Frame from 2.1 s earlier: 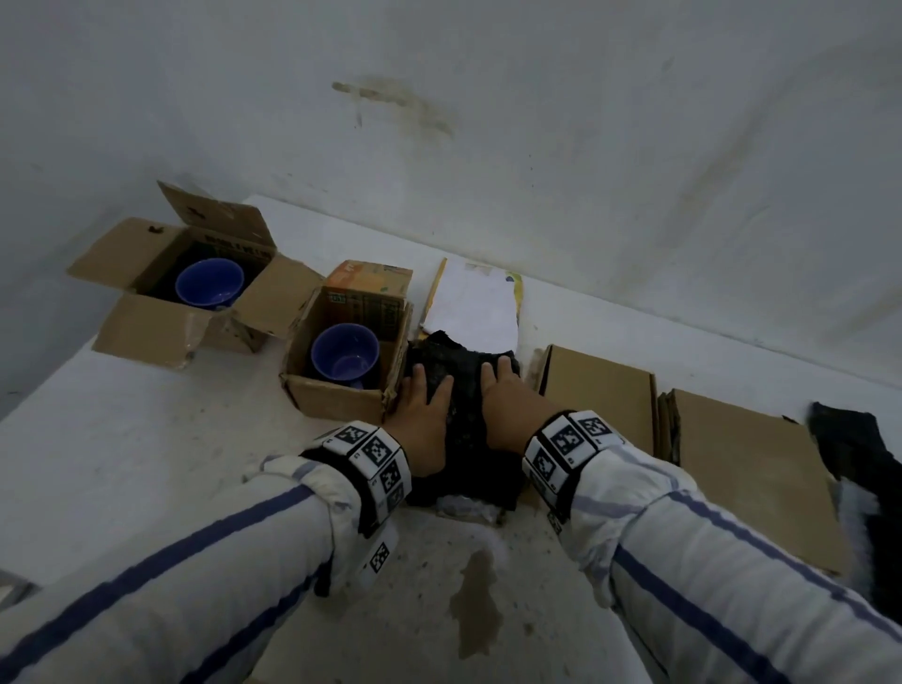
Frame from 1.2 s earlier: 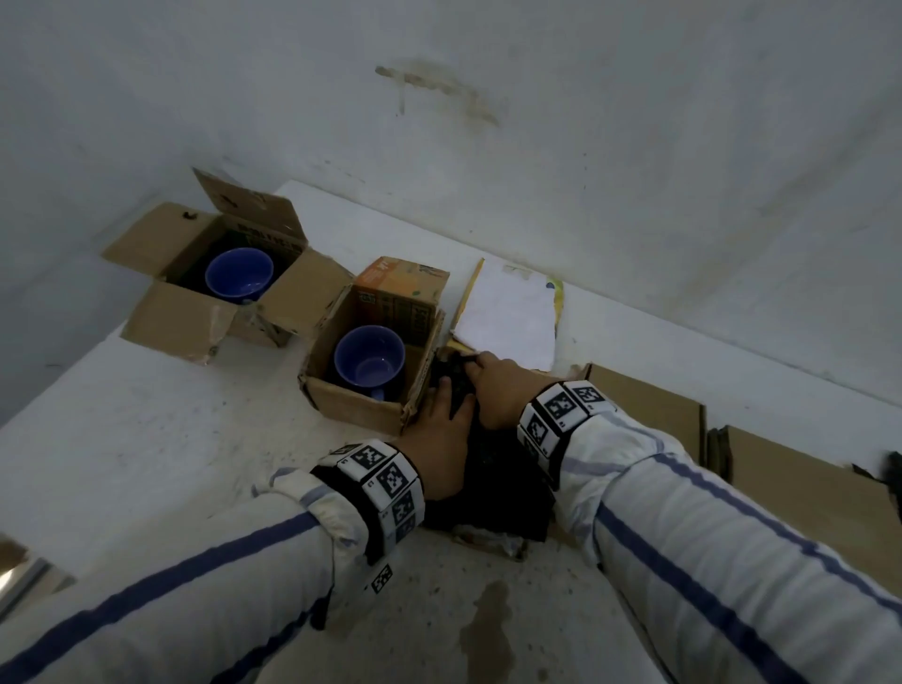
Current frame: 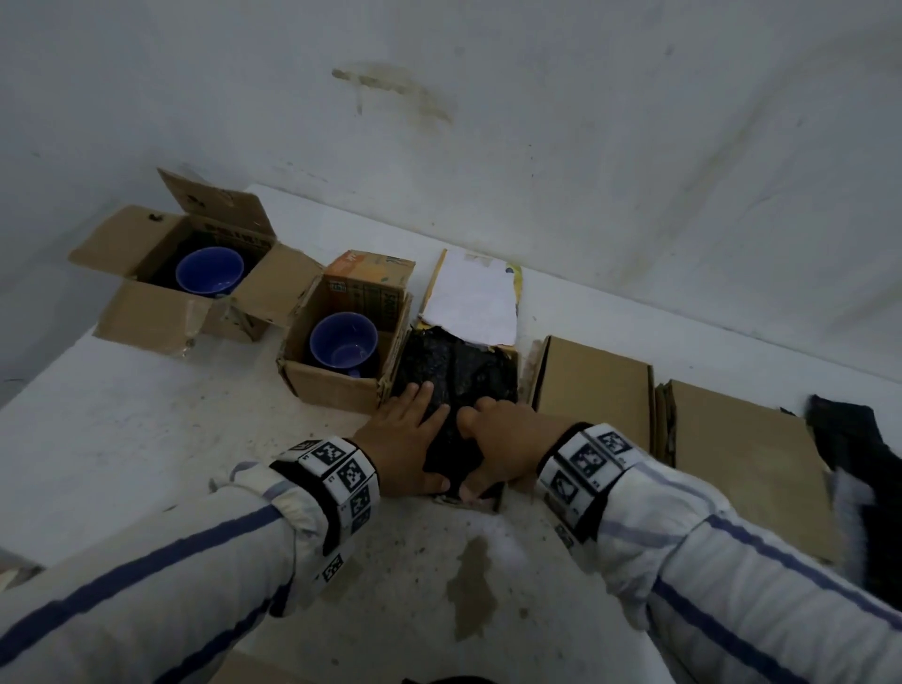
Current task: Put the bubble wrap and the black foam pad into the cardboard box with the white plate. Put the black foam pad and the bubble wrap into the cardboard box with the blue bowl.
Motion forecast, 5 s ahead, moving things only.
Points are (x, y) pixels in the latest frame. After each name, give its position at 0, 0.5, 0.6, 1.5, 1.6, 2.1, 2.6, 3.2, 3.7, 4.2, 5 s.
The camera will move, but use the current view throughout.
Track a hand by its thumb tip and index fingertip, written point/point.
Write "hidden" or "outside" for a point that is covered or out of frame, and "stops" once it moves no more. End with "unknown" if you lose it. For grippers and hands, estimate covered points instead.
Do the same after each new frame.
flat cardboard box with white-lined lid: (462, 388) (462, 388) (462, 388) (469, 383) (468, 384) (473, 363) (459, 415) (447, 422) stops
large black foam pad: (459, 402) (460, 406) (460, 407) (470, 403) (469, 405) (468, 407) (465, 443) (444, 494) stops
left hand: (450, 482)/(447, 402) (453, 485)/(454, 409) (461, 475)/(455, 410) (475, 456)/(469, 394) (475, 458)/(469, 395) (474, 456)/(468, 394) (437, 423)/(438, 398) (376, 459)/(372, 459) (383, 452)/(384, 462) (391, 423)/(400, 439) (387, 432)/(398, 448)
right hand: (467, 488)/(464, 428) (484, 451)/(480, 432) (487, 445)/(487, 435) (505, 327)/(507, 323) (505, 330)/(506, 323) (509, 308)/(511, 308) (504, 375)/(505, 368) (490, 455)/(487, 409) (494, 485)/(486, 418) (520, 419)/(512, 406) (523, 394)/(518, 404)

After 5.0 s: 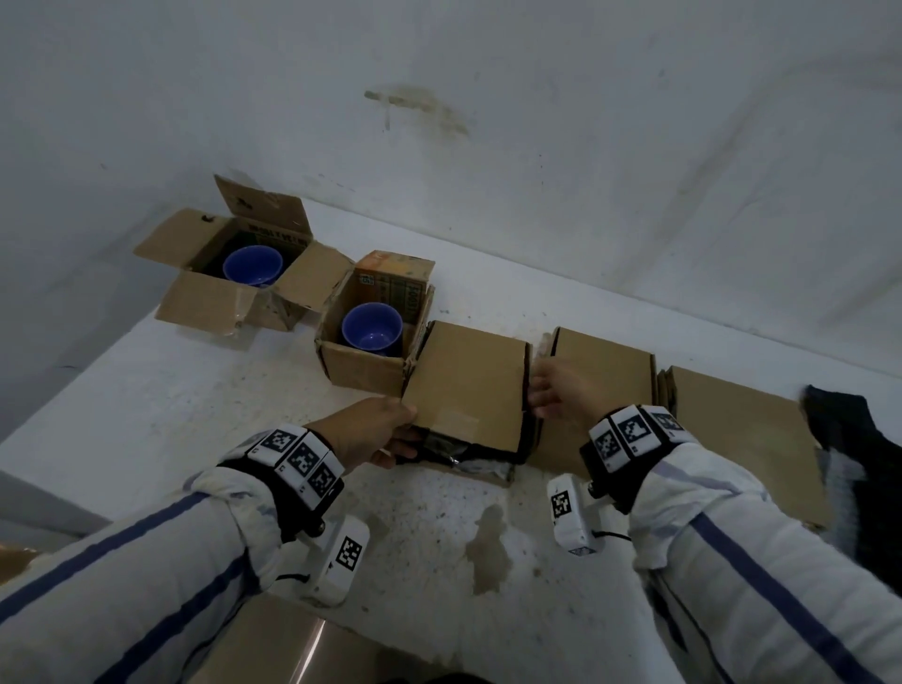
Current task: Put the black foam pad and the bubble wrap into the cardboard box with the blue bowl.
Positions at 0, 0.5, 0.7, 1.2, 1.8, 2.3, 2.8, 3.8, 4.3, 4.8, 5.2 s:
left hand: (413, 404)/(422, 419) (416, 410)/(425, 423) (418, 410)/(426, 420) (419, 416)/(427, 422) (403, 442)/(402, 442) (402, 424)/(400, 428) (432, 416)/(429, 435) (434, 455)/(426, 464) (426, 455)/(421, 462) (429, 473)/(428, 478) (432, 479)/(429, 479)
right hand: (534, 373)/(530, 380) (499, 392)/(488, 410) (511, 379)/(512, 409) (491, 428)/(494, 437) (498, 434)/(499, 448) (497, 438)/(497, 450) (498, 444)/(496, 452) (490, 437)/(491, 449) (500, 439)/(498, 449) (510, 446)/(512, 458) (513, 416)/(514, 413)

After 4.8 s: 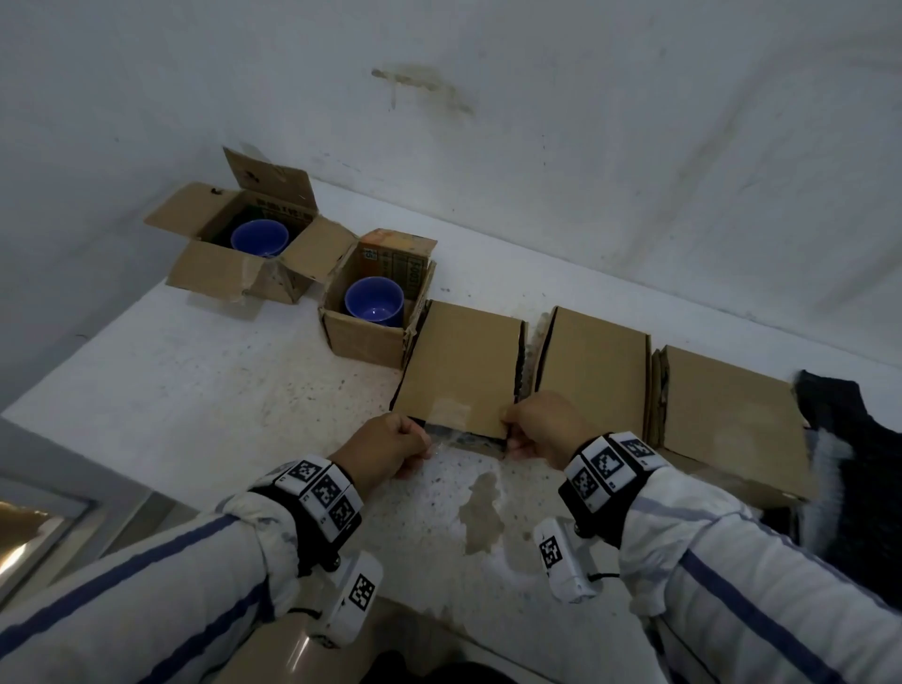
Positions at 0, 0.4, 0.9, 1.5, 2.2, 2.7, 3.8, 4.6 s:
left hand: (426, 438)/(424, 442) (428, 444)/(425, 443) (428, 446)/(424, 444) (424, 440)/(431, 448) (434, 454)/(430, 452) (433, 462)/(431, 461) (413, 442)/(424, 448) (378, 435)/(379, 438)
right hand: (505, 415)/(506, 426) (508, 387)/(510, 384) (514, 358)/(512, 359) (408, 420)/(392, 405) (476, 436)/(472, 424) (478, 447)/(459, 432) (461, 487)/(454, 465) (452, 435)/(449, 425)

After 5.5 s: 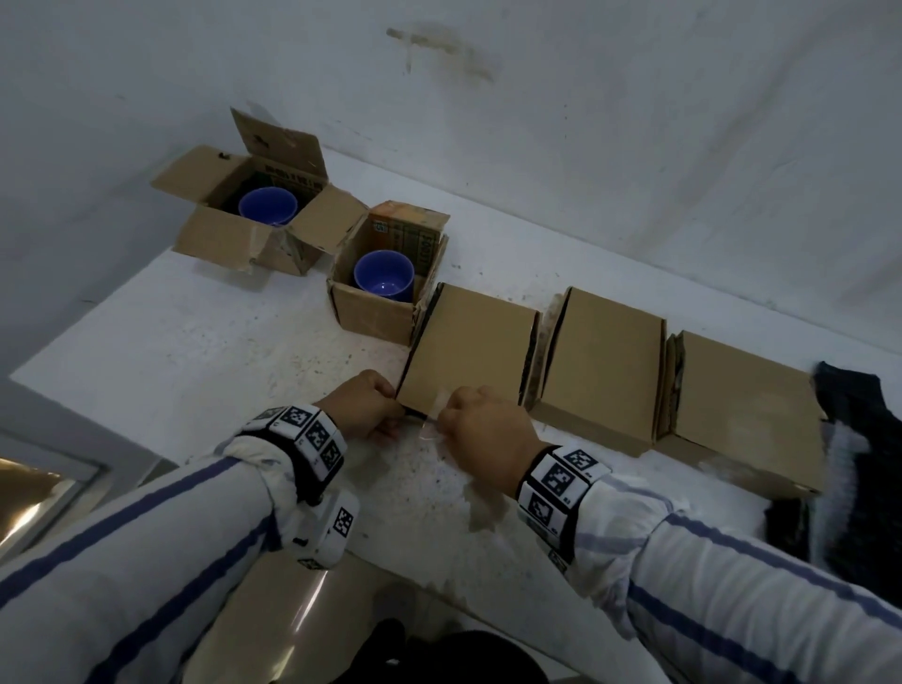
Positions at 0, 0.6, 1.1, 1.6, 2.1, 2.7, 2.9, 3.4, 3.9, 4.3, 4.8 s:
flat cardboard box with white-lined lid: (469, 355) (473, 354) (475, 343) (475, 332) (474, 330) (471, 331) (470, 331) (472, 331) (486, 341) (486, 334) (490, 329)
left hand: (404, 412)/(396, 410) (418, 384)/(401, 401) (418, 363)/(416, 380) (426, 318)/(430, 307) (427, 305)/(442, 299) (432, 310)/(443, 301) (430, 310)/(443, 303) (429, 315)/(440, 308) (437, 345)/(437, 342) (434, 350)/(439, 342) (441, 357)/(444, 347)
right hand: (447, 430)/(437, 419) (447, 433)/(433, 425) (453, 419)/(440, 418) (468, 377)/(470, 376) (479, 387)/(492, 385) (458, 368)/(475, 332) (457, 363)/(475, 332) (458, 374)/(473, 335) (469, 400)/(513, 350) (490, 398)/(515, 361) (510, 383)/(511, 381)

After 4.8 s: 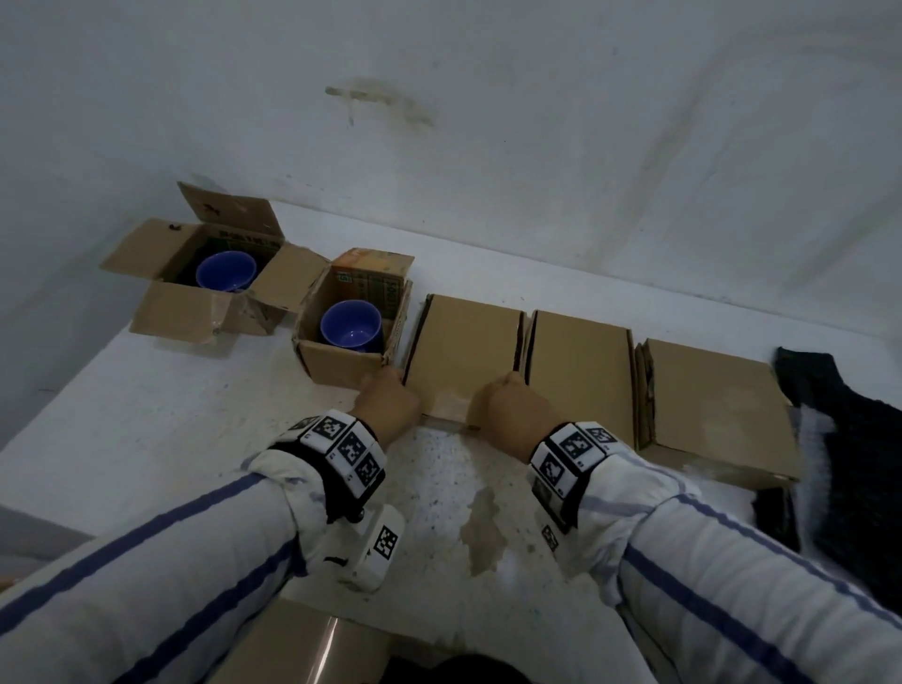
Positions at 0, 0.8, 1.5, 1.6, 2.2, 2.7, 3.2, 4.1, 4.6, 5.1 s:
small black foam piece: hidden (836, 399) (832, 424) (804, 398) (446, 311) (371, 346) (366, 352) hidden hidden hidden
black bubble-textured padding piece: hidden hidden hidden hidden hidden hidden hidden hidden outside (856, 451)
left hand: (419, 399)/(422, 388) (790, 415)/(795, 419) (861, 432)/(833, 389) (826, 403)/(804, 344) (429, 315)/(448, 303) (326, 336)/(340, 343) (333, 342)/(339, 351) (455, 317)/(471, 320) (796, 434)/(807, 444) (821, 456)/(821, 460)
right hand: (492, 415)/(493, 412) (860, 440)/(851, 431) (852, 396)/(869, 409) (841, 365)/(857, 372) (450, 309)/(446, 291) (368, 336)/(369, 339) (362, 336)/(367, 343) (491, 334)/(475, 324) (832, 434)/(808, 434) (839, 481)/(831, 475)

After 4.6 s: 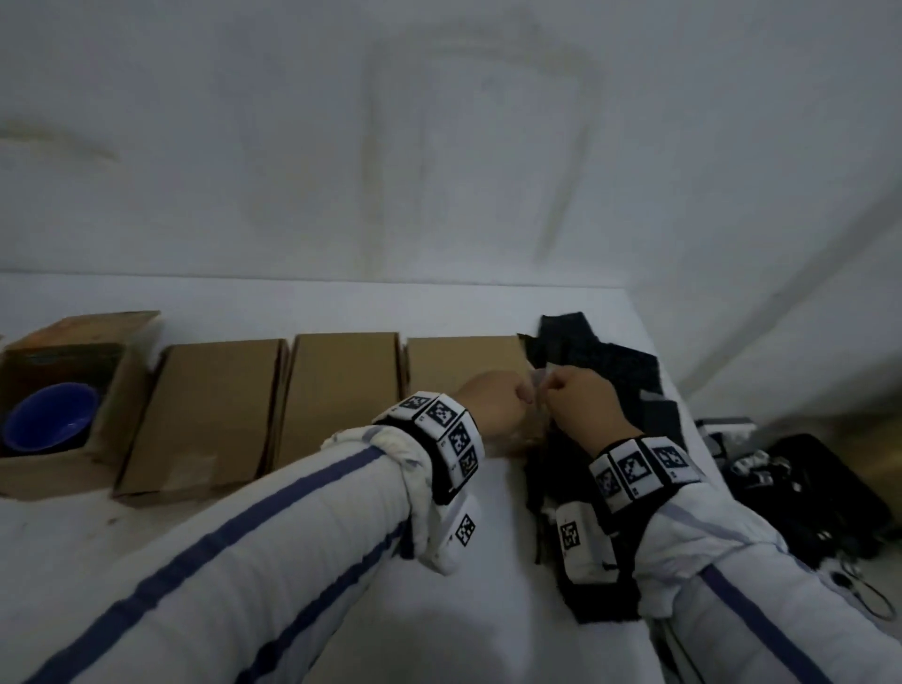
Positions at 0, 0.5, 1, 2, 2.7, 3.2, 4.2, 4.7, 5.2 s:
black bubble-textured padding piece: (599, 369) (582, 399) (471, 354) (42, 362) (88, 371) (88, 371) (88, 371) (88, 371) hidden
small black foam piece: hidden hidden hidden hidden hidden (566, 381) (561, 366) (206, 333) outside
left hand: (518, 402)/(533, 407) (546, 414)/(554, 417) (472, 345)/(460, 333) (4, 402)/(28, 364) (30, 402)/(48, 356) (360, 377)/(381, 361) (558, 385)/(536, 336) (196, 339)/(194, 326) outside
right hand: (554, 391)/(543, 396) (577, 429)/(576, 424) (451, 333)/(458, 325) (68, 371)/(67, 366) (109, 336)/(104, 343) (406, 357)/(397, 364) (542, 334)/(555, 338) (197, 375)/(183, 327) outside

